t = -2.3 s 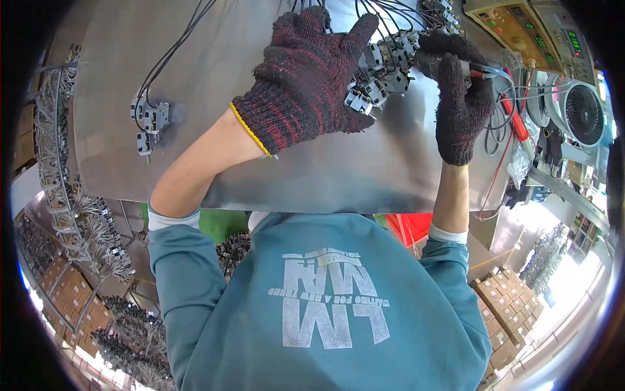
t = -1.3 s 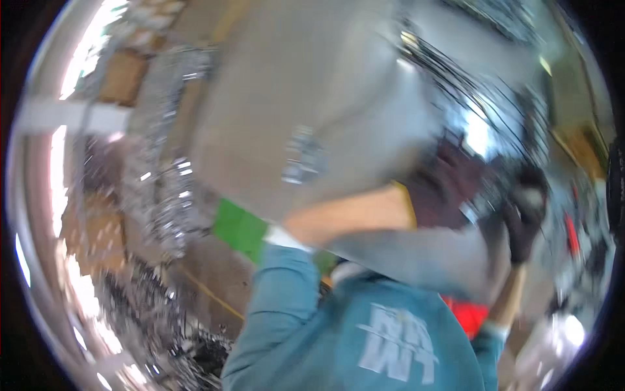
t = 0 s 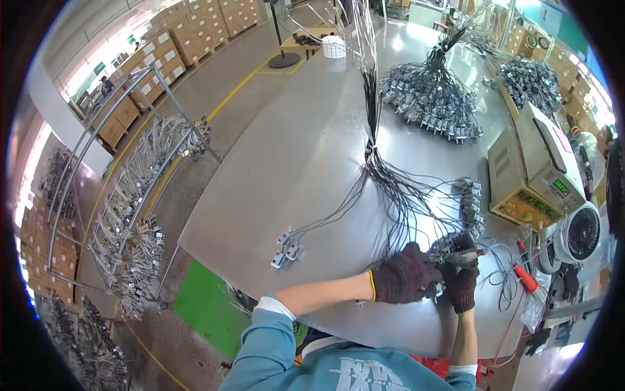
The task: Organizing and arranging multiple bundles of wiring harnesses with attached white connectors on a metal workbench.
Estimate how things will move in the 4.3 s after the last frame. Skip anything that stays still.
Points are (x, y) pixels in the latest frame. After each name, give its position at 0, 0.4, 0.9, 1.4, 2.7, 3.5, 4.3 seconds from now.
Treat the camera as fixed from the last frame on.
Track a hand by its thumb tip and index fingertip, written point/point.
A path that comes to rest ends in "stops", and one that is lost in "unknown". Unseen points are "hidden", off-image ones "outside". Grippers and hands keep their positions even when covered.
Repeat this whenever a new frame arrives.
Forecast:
bundle of black wires with white connectors: (430, 215) (449, 234) (451, 231) (450, 244) (443, 251) (444, 251) (442, 234)
test clip with gray cable: (465, 257) (474, 260) (472, 259) (476, 275) (470, 268) (469, 274) (453, 263)
left hand: (424, 297)/(435, 269) (432, 292)/(436, 270) (429, 289)/(438, 251) (428, 284)/(444, 251) (411, 287)/(434, 235) (409, 287)/(422, 236) (406, 282)/(428, 234)
right hand: (447, 263)/(461, 242) (465, 270)/(478, 248) (461, 262)/(465, 242) (477, 267)/(474, 257) (474, 259)/(471, 249) (472, 265)/(469, 255) (437, 263)/(443, 242)

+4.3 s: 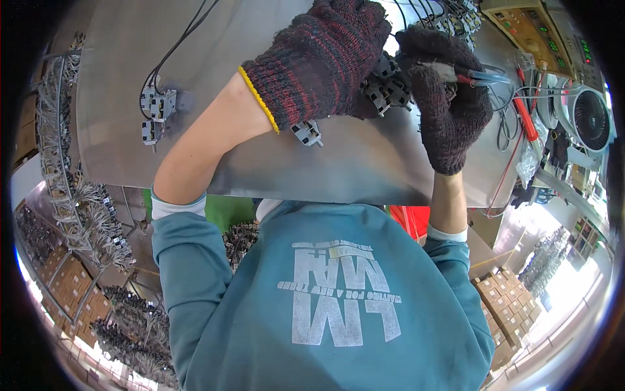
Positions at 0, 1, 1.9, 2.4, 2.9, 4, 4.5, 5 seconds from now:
bundle of black wires with white connectors: (415, 24) (420, 35) (415, 37) (416, 38) (411, 37) (403, 7) outside outside
test clip with gray cable: (444, 72) (452, 95) (435, 107) (447, 109) (438, 103) (409, 116) (437, 81) (460, 75)
left hand: (362, 97)/(390, 22) (387, 100)/(387, 24) (372, 68)/(378, 14) (377, 86)/(380, 28) (384, 90)/(382, 27) (349, 131)/(328, 60) (378, 115)/(398, 40) (394, 109)/(426, 47)
right hand: (415, 67)/(422, 34) (438, 87)/(435, 62) (414, 101)/(419, 72) (434, 100)/(434, 75) (414, 95)/(426, 66) (376, 125)/(411, 80) (411, 84)/(439, 50) (437, 74)/(455, 48)

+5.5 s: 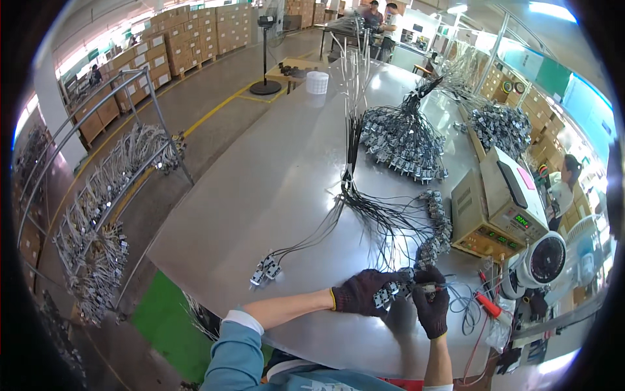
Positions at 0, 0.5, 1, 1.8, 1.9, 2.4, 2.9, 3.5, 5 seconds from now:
bundle of black wires with white connectors: (405, 227) (407, 229) (402, 230) (410, 247) (409, 248) (410, 247) (409, 251) (409, 251) (412, 234)
test clip with gray cable: (429, 288) (429, 289) (424, 290) (428, 283) (428, 282) (424, 271) (421, 291) (416, 283) (389, 307)
left hand: (387, 312)/(407, 274) (385, 311)/(399, 267) (382, 314)/(390, 265) (370, 311)/(389, 257) (370, 313)/(390, 259) (375, 307)/(394, 258) (378, 306)/(397, 260) (379, 307)/(399, 259) (372, 315)/(390, 274)
right hand: (416, 290)/(426, 269) (417, 289)/(429, 269) (411, 292)/(424, 275) (414, 284)/(419, 270) (419, 282)/(421, 270) (414, 269)/(414, 260) (411, 286)/(413, 273) (405, 282)/(406, 270) (376, 306)/(389, 284)

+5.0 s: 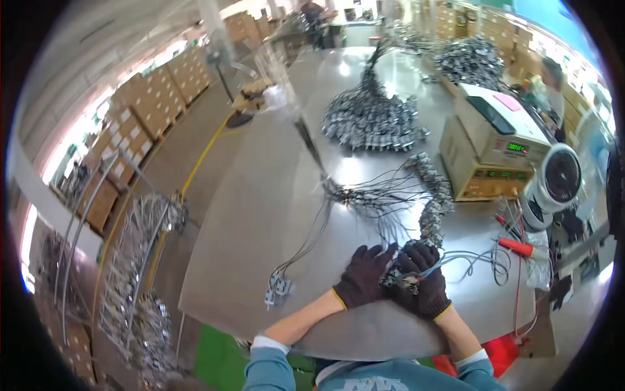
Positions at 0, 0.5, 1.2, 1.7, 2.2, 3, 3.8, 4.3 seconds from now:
bundle of black wires with white connectors: (405, 200) (406, 202) (405, 202) (404, 204) (406, 202) (403, 198) (402, 214) (420, 217)
test clip with gray cable: (408, 281) (403, 275) (407, 274) (407, 276) (423, 275) (427, 269) (426, 268) (453, 251)
left hand: (396, 294)/(399, 247) (270, 259)/(254, 235) (331, 305)/(329, 271) (372, 304)/(384, 272) (366, 312)/(399, 268) (372, 304)/(388, 263) (365, 302)/(398, 259) (397, 296)/(414, 251)
right hand: (396, 283)/(401, 257) (392, 280)/(398, 258) (394, 278)/(400, 260) (393, 282)/(399, 256) (399, 280)/(406, 252) (405, 275)/(409, 247) (407, 278)/(405, 258) (445, 258)/(443, 237)

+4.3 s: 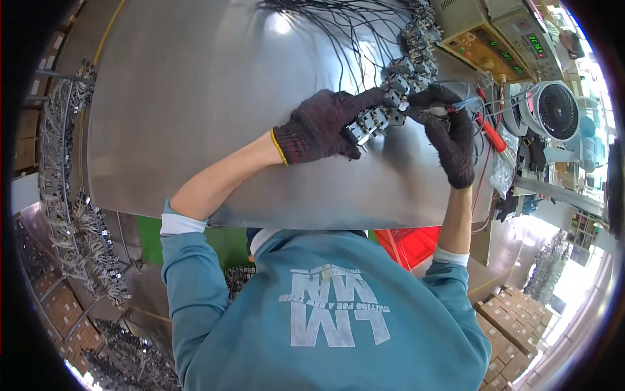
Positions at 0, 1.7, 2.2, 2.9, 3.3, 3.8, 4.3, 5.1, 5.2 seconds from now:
bundle of black wires with white connectors: (391, 54) (392, 67) (392, 72) (394, 65) (392, 41) (385, 15) (387, 23) (395, 27) (399, 31)
test clip with gray cable: (436, 111) (415, 120) (397, 126) (407, 119) (441, 143) (468, 165) stops
left hand: (351, 148)/(385, 93) (353, 145)/(385, 96) (353, 143)/(388, 102) (354, 147)/(387, 102) (369, 149)/(395, 106) (393, 138)/(419, 102) (397, 135)/(412, 106) (375, 119)/(405, 89) (371, 95)/(396, 66)
right hand: (427, 116)/(426, 88) (398, 114)/(402, 97) (373, 124)/(379, 103) (381, 114)/(388, 96) (464, 125)/(464, 122) (428, 40)/(439, 16) (318, 8)/outside (348, 4)/outside (346, 6)/outside

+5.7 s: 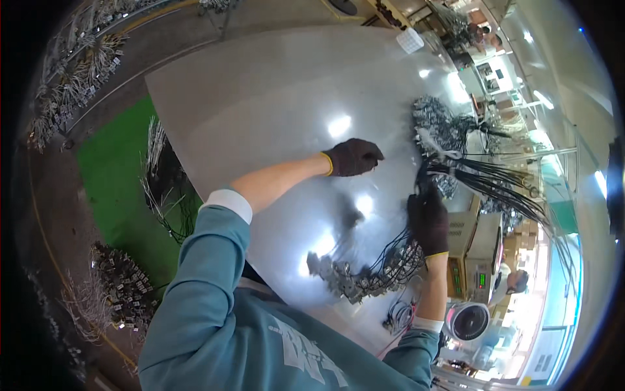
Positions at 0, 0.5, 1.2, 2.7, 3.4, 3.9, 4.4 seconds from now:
bundle of black wires with white connectors: (395, 249) (431, 226) (431, 146) (448, 139) hidden hidden hidden
left hand: (372, 162)/(379, 160) (364, 147)/(370, 143) (358, 151)/(362, 148) (345, 151)/(349, 148) (337, 143)/(342, 140) (333, 134)/(339, 129) (328, 142)/(339, 138)
right hand: (413, 199)/(423, 182) (474, 186)/(478, 183) (387, 191)/(413, 175) (401, 148)/(413, 143) (361, 172)/(363, 168) (365, 167)/(366, 163) (360, 163)/(363, 159)

